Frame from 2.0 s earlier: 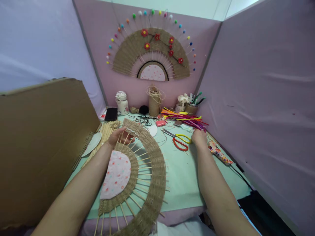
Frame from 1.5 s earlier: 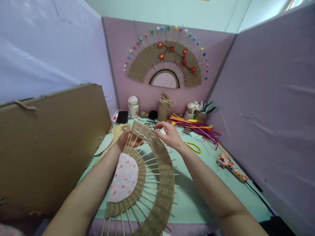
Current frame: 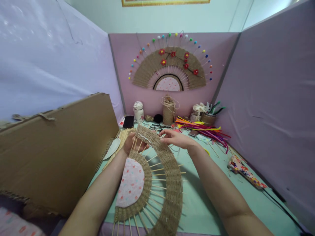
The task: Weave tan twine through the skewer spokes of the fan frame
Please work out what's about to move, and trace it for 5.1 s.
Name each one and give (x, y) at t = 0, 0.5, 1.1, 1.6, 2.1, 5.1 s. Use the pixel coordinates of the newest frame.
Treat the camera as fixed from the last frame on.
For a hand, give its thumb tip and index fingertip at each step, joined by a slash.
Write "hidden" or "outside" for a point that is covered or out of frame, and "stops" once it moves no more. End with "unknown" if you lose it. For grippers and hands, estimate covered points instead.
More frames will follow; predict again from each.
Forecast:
left hand: (137, 133)/(148, 130) (137, 132)/(148, 129) (131, 131)/(142, 127) (126, 131)/(143, 130) (124, 131)/(144, 126) (125, 130)/(143, 129)
right hand: (160, 140)/(159, 137) (167, 133)/(166, 133) (165, 135)/(164, 136) (164, 138)/(162, 141) (166, 139)/(162, 140) (164, 140)/(164, 142)

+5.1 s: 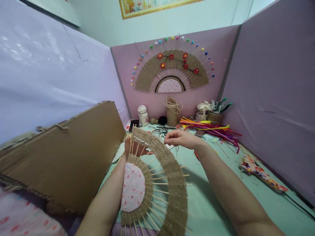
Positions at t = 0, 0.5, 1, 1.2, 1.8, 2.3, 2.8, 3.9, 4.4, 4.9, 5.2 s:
woven twine fan frame: (153, 184) (153, 184) (151, 186) (150, 186) (151, 185) (152, 185) (150, 185) (150, 184) (150, 175) (164, 179) (168, 183)
right hand: (166, 142)/(166, 144) (166, 145)/(165, 146) (171, 150)/(168, 153) (173, 149)/(168, 151) (172, 156)/(168, 156) (174, 157)/(169, 156) (176, 155)/(172, 155) (172, 149)/(170, 152) (168, 145)/(167, 143) unknown

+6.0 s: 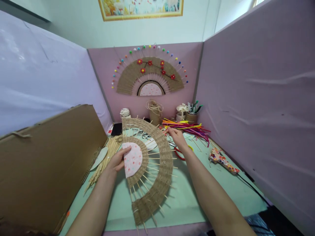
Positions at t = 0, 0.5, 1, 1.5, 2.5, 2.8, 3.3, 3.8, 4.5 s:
woven twine fan frame: (148, 163) (147, 162) (147, 162) (146, 161) (143, 155) (143, 154) (139, 150) (138, 146) (137, 144)
left hand: (132, 149)/(134, 147) (131, 150)/(133, 146) (131, 149)/(133, 146) (129, 148)/(133, 144) (126, 146)/(128, 142) (125, 146)/(127, 141) (120, 144)/(123, 138) (119, 143)/(120, 138) (118, 143)/(119, 138)
right hand: (169, 127)/(166, 133) (167, 131)/(166, 133) (165, 133)/(164, 136) (168, 127)/(164, 132) (165, 132)/(163, 135) (164, 132)/(162, 135) (167, 128)/(161, 132) (165, 132)/(163, 132) (162, 133)/(160, 133)

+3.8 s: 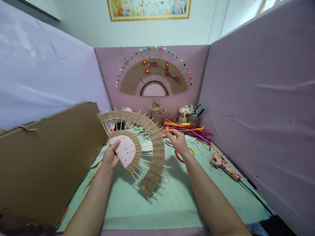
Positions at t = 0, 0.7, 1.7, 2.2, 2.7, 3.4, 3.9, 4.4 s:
woven twine fan frame: (139, 146) (139, 144) (140, 144) (134, 146) (132, 146) (138, 146) stops
loose length of tan twine: hidden hidden (166, 119) (169, 107) (220, 127) (180, 170) stops
left hand: (120, 142)/(122, 136) (120, 141)/(121, 136) (121, 144)/(123, 137) (117, 144)/(119, 136) (114, 144)/(117, 136) (119, 143)/(121, 136) stops
right hand: (167, 133)/(165, 133) (164, 134)/(162, 134) (168, 105)/(168, 112) (185, 77)/(179, 82) (271, 48)/(255, 36) (168, 117)/(160, 119) (164, 118)/(157, 124) (163, 123)/(159, 128)

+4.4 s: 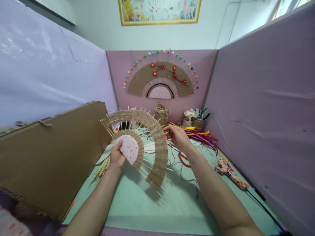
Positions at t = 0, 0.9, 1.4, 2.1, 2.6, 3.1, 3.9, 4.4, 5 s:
woven twine fan frame: (142, 144) (145, 146) (141, 164) (144, 163) (145, 163) (144, 164) (144, 162) (144, 163) (140, 163)
small ball of tan twine: hidden hidden hidden (169, 124) (177, 116) (180, 116) (172, 123) (171, 122) (177, 122)
left hand: (123, 141)/(125, 136) (127, 142)/(129, 137) (127, 149)/(131, 147) (133, 154)/(132, 154) (133, 155)/(133, 153) (133, 154)/(134, 154) (133, 153)/(134, 154) (133, 153)/(134, 154) (128, 151)/(127, 150)
right hand: (169, 124)/(165, 129) (174, 134)/(171, 138) (177, 134)/(178, 136) (170, 126)/(168, 125) (176, 118)/(178, 114) (181, 116)/(183, 113) (174, 122)/(172, 121) (170, 121)/(171, 120) (162, 137)/(160, 140)

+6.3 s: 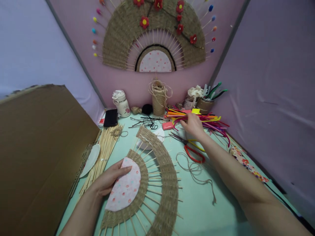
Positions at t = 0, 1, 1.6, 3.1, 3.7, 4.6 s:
woven twine fan frame: (148, 187) (150, 181) (151, 176) (152, 174) (152, 176) (152, 176)
right hand: (180, 120)/(182, 118) (159, 133)/(160, 135) (160, 131)/(161, 134) (162, 131)/(162, 133) (169, 123)/(169, 123) (162, 135)/(161, 136)

